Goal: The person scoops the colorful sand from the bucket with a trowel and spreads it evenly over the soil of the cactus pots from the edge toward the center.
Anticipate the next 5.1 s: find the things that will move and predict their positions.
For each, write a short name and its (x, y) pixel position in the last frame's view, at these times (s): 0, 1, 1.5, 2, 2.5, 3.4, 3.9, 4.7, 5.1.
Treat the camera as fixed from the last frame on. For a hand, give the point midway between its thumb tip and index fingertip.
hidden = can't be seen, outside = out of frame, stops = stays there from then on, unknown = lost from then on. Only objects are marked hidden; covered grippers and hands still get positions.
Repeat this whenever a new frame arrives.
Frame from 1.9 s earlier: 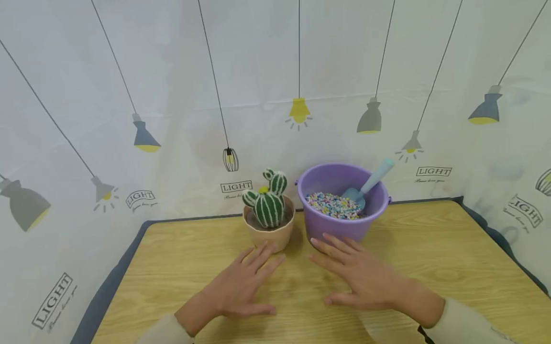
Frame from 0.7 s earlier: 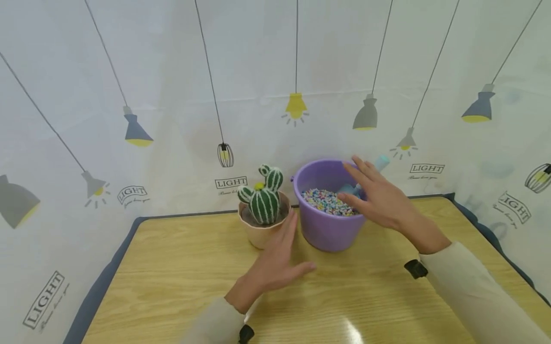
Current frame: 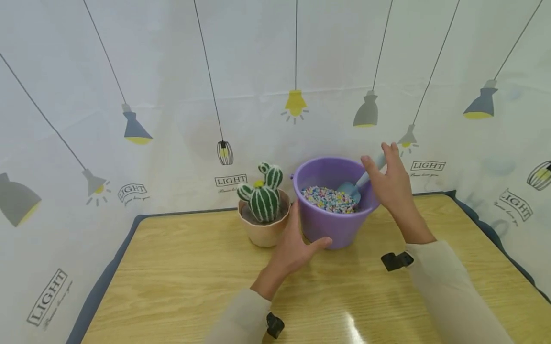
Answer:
light blue plastic trowel: (362, 181) (356, 176) (355, 178) (352, 182) (352, 184) (352, 182) (353, 180) (356, 172) (358, 169)
right hand: (372, 150) (361, 153) (360, 159) (361, 162) (356, 164) (357, 163) (359, 160) (374, 155) (378, 153)

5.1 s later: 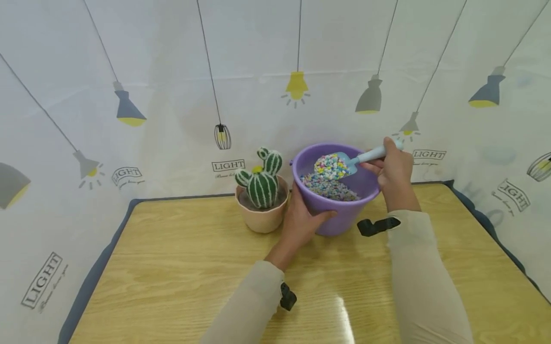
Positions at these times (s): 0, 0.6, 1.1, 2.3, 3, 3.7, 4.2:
light blue plastic trowel: (360, 159) (364, 159) (366, 171) (358, 207) (344, 220) (333, 222) (331, 218)
left hand: (314, 191) (311, 192) (311, 202) (265, 214) (258, 200) (260, 200) (262, 205)
right hand: (380, 142) (388, 142) (393, 151) (389, 187) (376, 200) (367, 206) (364, 204)

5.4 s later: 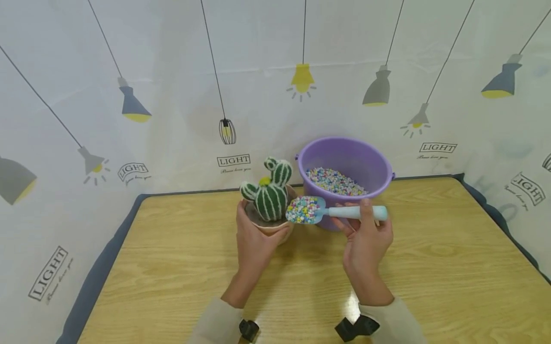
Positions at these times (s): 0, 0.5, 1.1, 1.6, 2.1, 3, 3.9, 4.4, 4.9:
light blue plastic trowel: (332, 211) (329, 209) (328, 207) (329, 206) (329, 206) (330, 203) (329, 200) (327, 196) (322, 191)
right hand: (361, 198) (357, 196) (354, 192) (355, 191) (354, 190) (353, 186) (348, 185) (342, 181) (335, 176)

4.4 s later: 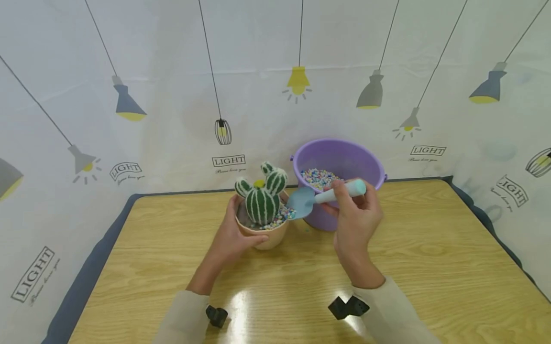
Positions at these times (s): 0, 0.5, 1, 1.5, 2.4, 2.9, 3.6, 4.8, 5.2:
light blue plastic trowel: (321, 197) (316, 192) (311, 189) (315, 184) (334, 171) (345, 157) (354, 147) (349, 154) (347, 154)
left hand: (256, 210) (253, 209) (252, 208) (248, 207) (254, 204) (251, 204) (249, 203) (246, 199) (245, 199)
right hand: (336, 182) (329, 178) (318, 178) (323, 173) (354, 149) (367, 134) (376, 123) (359, 131) (355, 133)

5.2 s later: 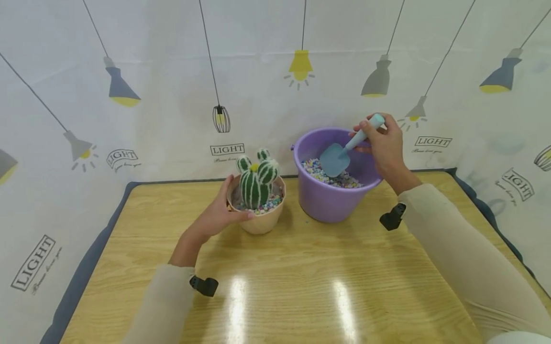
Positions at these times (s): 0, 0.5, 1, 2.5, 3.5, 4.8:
light blue plastic trowel: (350, 145) (346, 146) (345, 148) (349, 160) (351, 160) (351, 147)
right hand: (359, 123) (355, 125) (356, 127) (349, 135) (352, 133) (365, 123)

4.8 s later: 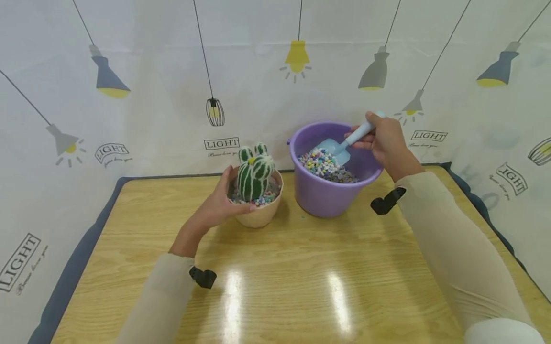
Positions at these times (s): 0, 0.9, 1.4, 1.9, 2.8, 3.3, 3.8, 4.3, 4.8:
light blue plastic trowel: (348, 141) (354, 132) (353, 139) (353, 147) (343, 179) (333, 197) (328, 200) (322, 195) (317, 190)
right hand: (362, 118) (381, 110) (378, 119) (383, 127) (378, 165) (364, 184) (355, 186) (346, 181) (339, 175)

